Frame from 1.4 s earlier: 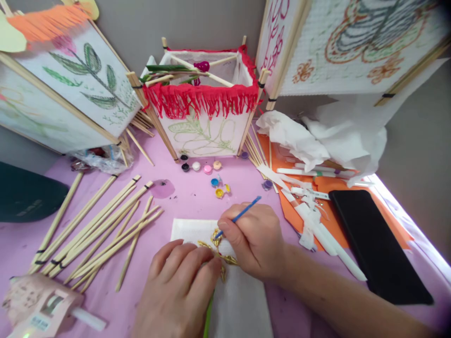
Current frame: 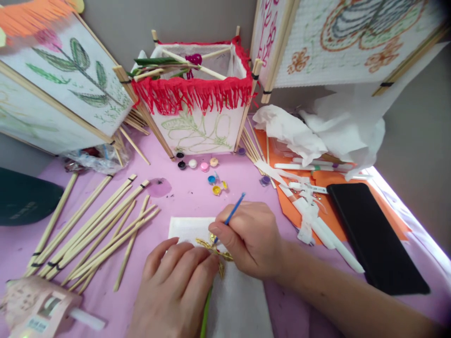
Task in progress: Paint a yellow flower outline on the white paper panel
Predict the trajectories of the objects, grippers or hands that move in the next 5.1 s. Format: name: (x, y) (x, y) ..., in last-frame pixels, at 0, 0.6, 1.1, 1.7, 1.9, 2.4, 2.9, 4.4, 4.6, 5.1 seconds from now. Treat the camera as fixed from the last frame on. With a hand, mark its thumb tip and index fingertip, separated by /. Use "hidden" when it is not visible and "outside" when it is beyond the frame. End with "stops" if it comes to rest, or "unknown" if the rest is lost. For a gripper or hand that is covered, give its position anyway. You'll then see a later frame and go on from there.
blue paintbrush: (230, 216) (235, 206) (236, 206) (261, 197) (275, 178) (247, 185) (279, 178) (272, 234) (274, 234) (280, 235)
right hand: (214, 228)/(222, 238) (222, 216)/(235, 235) (222, 216)/(234, 233) (240, 201)/(238, 217) (253, 182)/(243, 192) (234, 187)/(227, 192) (259, 183)/(245, 194) (258, 235)/(249, 249) (259, 234)/(251, 249) (263, 235)/(259, 256)

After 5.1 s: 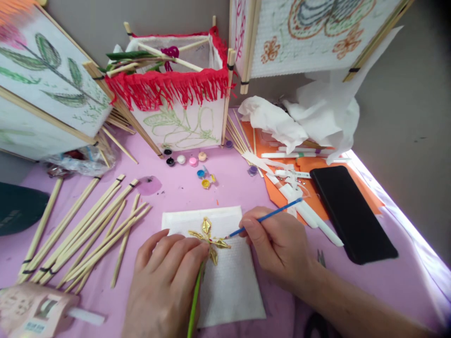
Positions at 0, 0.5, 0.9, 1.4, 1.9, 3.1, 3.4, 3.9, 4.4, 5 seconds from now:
blue paintbrush: (264, 218) (273, 224) (277, 223) (277, 231) (275, 236) (229, 228) (266, 209) (239, 176) (223, 172) (281, 238)
gold leaf sprig with green stem: (199, 275) (199, 275) (199, 276) (198, 277) (199, 277) (199, 281) (200, 281) (198, 286) stops
left hand: (201, 264)/(212, 251) (199, 265)/(211, 251) (199, 265)/(212, 251) (200, 263)/(212, 251) (200, 265)/(212, 251) (198, 262)/(213, 252) (199, 262)/(213, 253) (193, 262)/(213, 253) (192, 261)/(212, 255) (199, 262)/(212, 255)
right hand: (248, 220)/(246, 239) (252, 224)/(246, 235) (260, 224)/(246, 230) (257, 233)/(246, 237) (258, 237)/(249, 245) (233, 236)/(243, 246) (253, 214)/(255, 232) (228, 178)/(221, 188) (216, 175)/(213, 181) (256, 241)/(244, 250)

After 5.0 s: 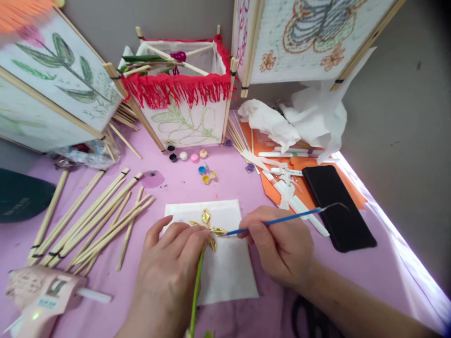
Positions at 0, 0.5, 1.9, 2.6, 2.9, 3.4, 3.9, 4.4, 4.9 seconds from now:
blue paintbrush: (273, 222) (259, 230) (259, 228) (274, 223) (262, 226) (272, 221) (244, 177) (221, 165) (298, 246)
gold leaf sprig with green stem: (200, 264) (200, 264) (200, 264) (200, 263) (200, 265) (200, 264) (200, 262) (201, 262) (197, 278)
right hand: (252, 224)/(242, 233) (242, 229)/(234, 238) (244, 229)/(237, 238) (258, 225)/(248, 234) (247, 226)/(242, 236) (256, 221)/(247, 232) (234, 180)/(224, 187) (214, 167)/(213, 175) (272, 240)/(255, 247)

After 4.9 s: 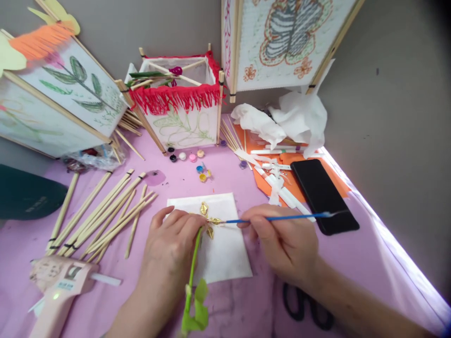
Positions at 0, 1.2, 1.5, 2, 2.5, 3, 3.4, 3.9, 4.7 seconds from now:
blue paintbrush: (275, 218) (246, 225) (246, 227) (248, 229) (247, 233) (269, 210) (237, 160) (213, 158) (251, 237)
gold leaf sprig with green stem: (195, 256) (193, 255) (193, 256) (194, 256) (194, 256) (194, 255) (197, 252) (196, 250) (193, 244)
right hand: (255, 215)/(242, 223) (233, 227)/(225, 230) (235, 228)/(227, 231) (237, 230)/(231, 235) (237, 235)/(231, 240) (253, 212)/(243, 220) (229, 163)/(222, 172) (207, 162)/(208, 169) (241, 240)/(233, 253)

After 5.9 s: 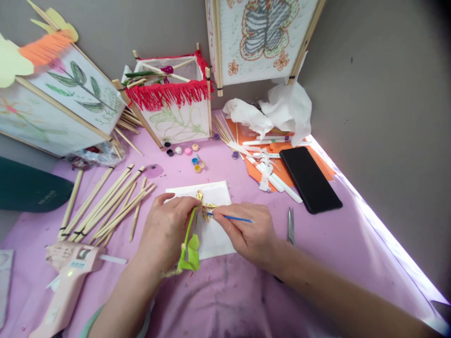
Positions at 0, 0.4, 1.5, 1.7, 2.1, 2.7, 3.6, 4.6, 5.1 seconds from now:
blue paintbrush: (229, 217) (229, 218) (235, 218) (240, 214) (238, 215) (261, 178) (204, 149) (250, 203) (228, 220)
gold leaf sprig with green stem: (190, 225) (190, 226) (190, 225) (190, 224) (190, 224) (191, 224) (192, 220) (195, 207) (193, 202)
right hand: (219, 219)/(214, 217) (219, 220)/(213, 219) (226, 220)/(225, 228) (231, 216)/(229, 225) (228, 218)/(226, 227) (248, 180)/(240, 195) (197, 149)/(204, 158) (238, 209)/(231, 215) (219, 225)/(213, 230)

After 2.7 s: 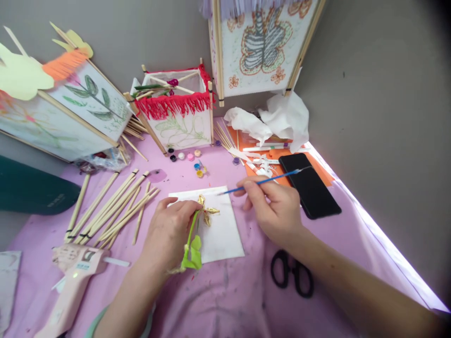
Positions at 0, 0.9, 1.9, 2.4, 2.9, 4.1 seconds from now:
blue paintbrush: (259, 183) (206, 155) (249, 207) (228, 223) (222, 223) (251, 164)
gold leaf sprig with green stem: (193, 227) (194, 223) (197, 210) (195, 206) (195, 203) (200, 208)
right hand: (247, 185)/(240, 199) (200, 155)/(206, 164) (238, 212)/(231, 218) (220, 228)/(214, 233) (215, 228)/(209, 229) (241, 166)/(233, 174)

